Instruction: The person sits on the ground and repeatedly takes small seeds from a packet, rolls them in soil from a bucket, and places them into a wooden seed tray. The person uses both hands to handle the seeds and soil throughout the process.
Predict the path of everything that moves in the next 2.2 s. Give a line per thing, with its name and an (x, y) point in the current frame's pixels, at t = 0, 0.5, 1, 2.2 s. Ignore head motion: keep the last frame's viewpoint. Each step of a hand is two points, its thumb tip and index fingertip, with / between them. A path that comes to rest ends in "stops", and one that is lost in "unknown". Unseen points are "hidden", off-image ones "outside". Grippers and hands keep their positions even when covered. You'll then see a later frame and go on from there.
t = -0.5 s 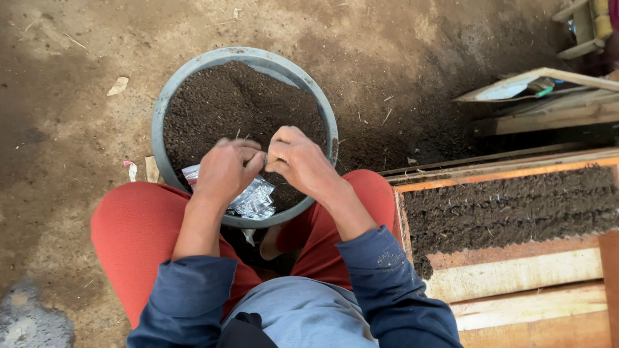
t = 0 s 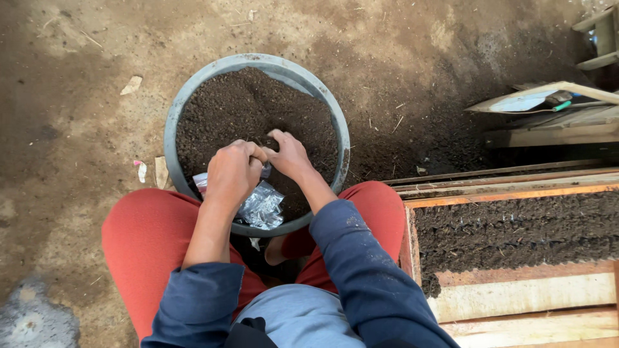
small clear plastic seedling bag: (265, 169) (274, 160) (286, 158) (294, 168)
left hand: (253, 161)/(264, 165) (281, 162)/(279, 151) (282, 156)/(292, 138) (304, 182)/(306, 168)
right hand: (260, 149)/(269, 136) (299, 110)/(286, 116) (303, 168)/(297, 164) (298, 149)/(296, 148)

